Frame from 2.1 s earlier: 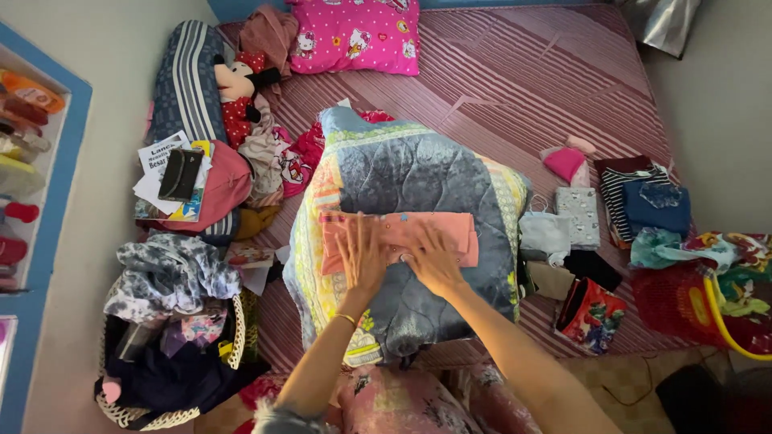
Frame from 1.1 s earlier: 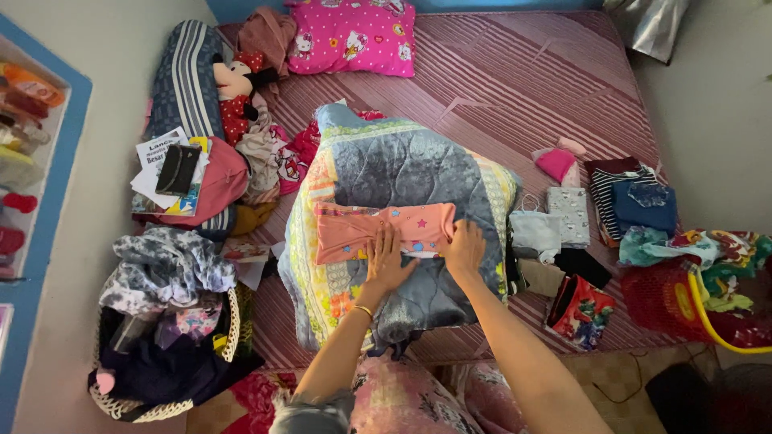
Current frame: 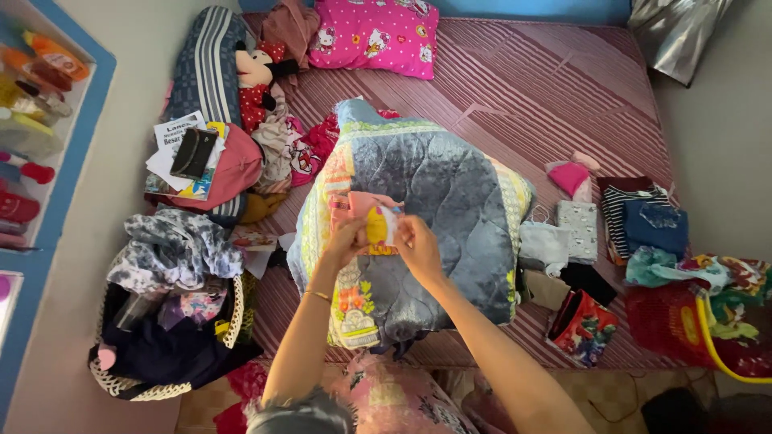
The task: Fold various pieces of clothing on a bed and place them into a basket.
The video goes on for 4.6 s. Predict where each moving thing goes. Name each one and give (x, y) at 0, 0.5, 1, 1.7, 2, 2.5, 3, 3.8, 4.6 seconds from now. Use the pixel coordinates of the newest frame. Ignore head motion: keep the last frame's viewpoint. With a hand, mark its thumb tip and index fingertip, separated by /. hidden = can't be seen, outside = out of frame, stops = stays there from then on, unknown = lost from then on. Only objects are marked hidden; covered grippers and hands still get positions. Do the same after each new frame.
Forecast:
pink printed child's T-shirt: (372, 224) (373, 228) (375, 229) (378, 219) (408, 208) (414, 219) (413, 227) (564, 285) (610, 406)
left hand: (364, 218)/(363, 229) (350, 227)/(351, 215) (379, 245)/(365, 214) (352, 213)/(368, 216) (383, 202)/(401, 207) (398, 229)/(392, 203) (383, 229)/(366, 220) (526, 278)/(535, 257) (576, 388)/(586, 372)
right hand: (393, 234)/(398, 219) (381, 256)/(382, 238) (387, 252)/(390, 223) (392, 230)/(394, 222) (403, 246)/(402, 238) (422, 229)/(422, 206) (435, 228)/(456, 205) (553, 292)/(558, 272) (609, 424)/(619, 394)

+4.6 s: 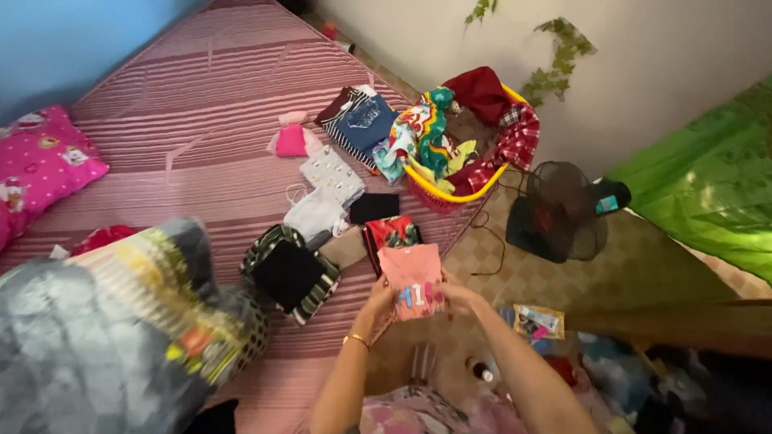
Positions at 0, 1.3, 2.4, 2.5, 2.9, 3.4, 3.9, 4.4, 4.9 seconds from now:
pink printed child's T-shirt: (413, 281) (395, 247) hidden hidden hidden (370, 247) stops
brown garment with emblem: (470, 130) (470, 130) (458, 144) (457, 144) (458, 157) (368, 205) (167, 300) (89, 343) (69, 331)
left hand: (402, 285)/(402, 264) (405, 240)/(405, 224) (445, 180)/(437, 156) (441, 178)/(437, 151) (442, 174)/(445, 154) (324, 199)/(341, 195) (124, 300)/(111, 291) (18, 398)/outside outside
right hand: (428, 291)/(426, 259) (408, 244)/(405, 232) (447, 173)/(447, 161) (451, 165)/(453, 161) (452, 147)/(455, 142) (351, 158)/(354, 148) (210, 235)/(217, 214) (136, 246)/(136, 241) (123, 229)/(116, 217)

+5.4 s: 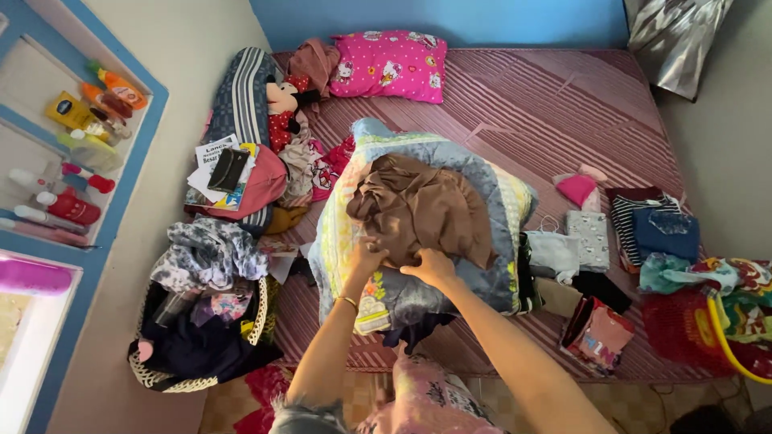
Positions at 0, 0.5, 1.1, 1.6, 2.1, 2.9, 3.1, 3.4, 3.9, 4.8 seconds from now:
brown garment with emblem: (420, 212) (419, 211) (417, 209) (441, 216) (436, 221) (426, 224) (425, 231) (424, 228) (417, 228) (404, 216)
left hand: (386, 250)/(369, 236) (387, 227)/(399, 217) (401, 235)/(401, 213) (391, 199)/(380, 190) (439, 225)/(408, 203) (364, 197)/(370, 197) (388, 229)/(374, 196) (368, 214)/(368, 206) (356, 205)/(358, 197) (316, 195)/(327, 189)
right hand: (402, 269)/(417, 254) (395, 258)/(411, 229) (422, 229)/(424, 206) (440, 199)/(438, 193) (438, 204)/(441, 203) (504, 209)/(503, 203) (518, 203)/(510, 205) (520, 209)/(511, 205) (516, 214)/(515, 214) (528, 196)/(522, 184)

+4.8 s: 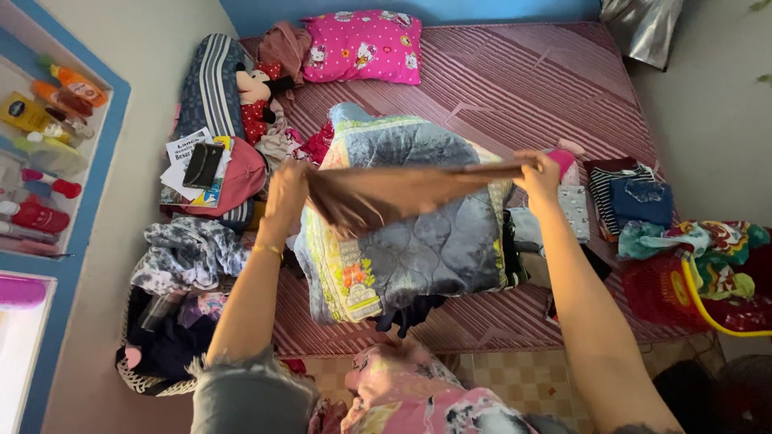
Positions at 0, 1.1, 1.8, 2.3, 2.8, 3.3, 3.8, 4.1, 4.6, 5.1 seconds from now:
brown garment with emblem: (396, 194) (401, 188) (398, 178) (403, 185) (408, 182) (411, 49) (405, 184) (407, 177) (419, 171) (420, 171)
left hand: (301, 176)/(312, 169) (317, 249)/(323, 241) (308, 222)/(304, 221) (311, 235)/(326, 225) (302, 223)/(304, 213) (167, 16)/(165, 7) (294, 257)/(296, 250) (315, 216)/(319, 213) (484, 227)/(488, 221) (444, 222)/(445, 208)
right hand: (523, 167)/(517, 156) (497, 224)/(501, 212) (501, 228)/(498, 213) (501, 228)/(515, 217) (505, 211)/(514, 200) (581, 19)/outside (496, 230)/(505, 214) (489, 225)/(494, 213) (490, 215)/(475, 220) (476, 225)/(471, 227)

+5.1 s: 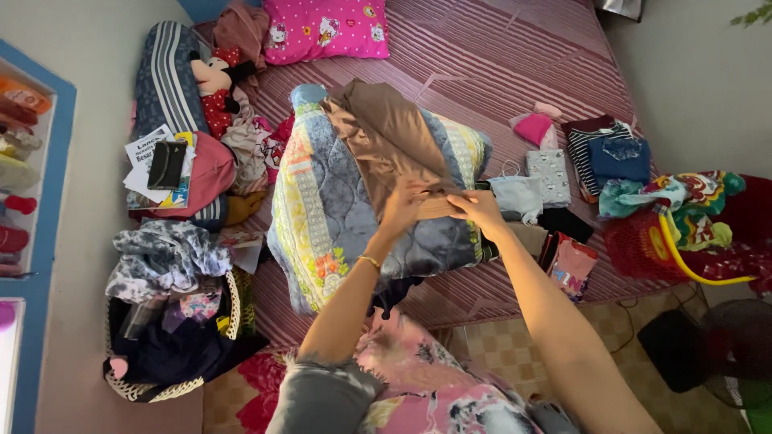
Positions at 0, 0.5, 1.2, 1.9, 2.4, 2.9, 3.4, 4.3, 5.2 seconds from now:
brown garment with emblem: (390, 147) (394, 154) (369, 164) (367, 180) (369, 179) (367, 182) (377, 189) (375, 196) (380, 197)
left hand: (420, 196)/(419, 182) (379, 221)/(379, 216) (321, 233)/(322, 225) (321, 260)/(324, 249) (342, 265)/(367, 281) (393, 255)/(397, 255) (402, 264)/(407, 262) (394, 266)/(401, 266) (378, 267)/(380, 261)
right hand: (451, 195)/(447, 199) (463, 192)/(455, 196) (440, 229)/(439, 222) (432, 251)/(432, 243) (415, 259)/(417, 248) (412, 249)/(415, 239) (327, 153)/(314, 148) (348, 152)/(353, 138) (377, 134)/(402, 121)

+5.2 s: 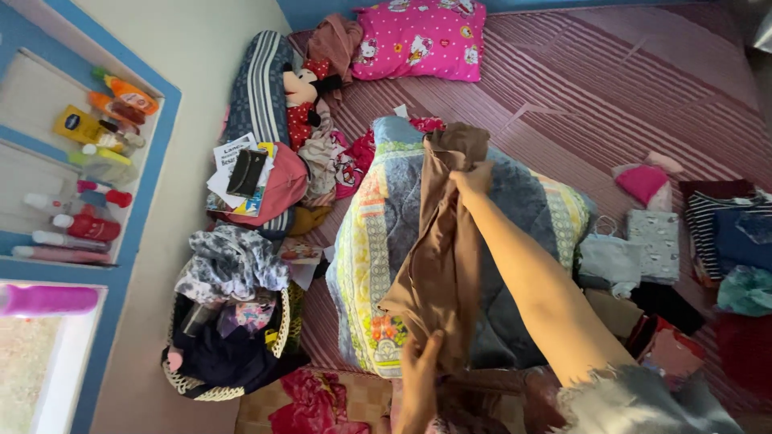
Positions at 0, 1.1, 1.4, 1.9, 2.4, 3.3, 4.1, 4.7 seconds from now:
brown garment with emblem: (444, 247) (422, 227) (425, 227) (426, 239) (416, 244) (427, 227) stops
left hand: (437, 335)/(438, 325) (330, 266)/(320, 255) (329, 269)/(324, 260) (355, 211)/(355, 186) (337, 207)/(339, 203) (385, 229)/(390, 207) (357, 223)/(354, 210) (329, 260)/(301, 252)
right hand: (446, 173)/(475, 160) (527, 210)/(529, 222) (549, 220)/(551, 233) (507, 192)/(508, 180) (482, 200)/(488, 196) (462, 229)/(451, 215) (425, 234)/(424, 226) (486, 217)/(487, 206)

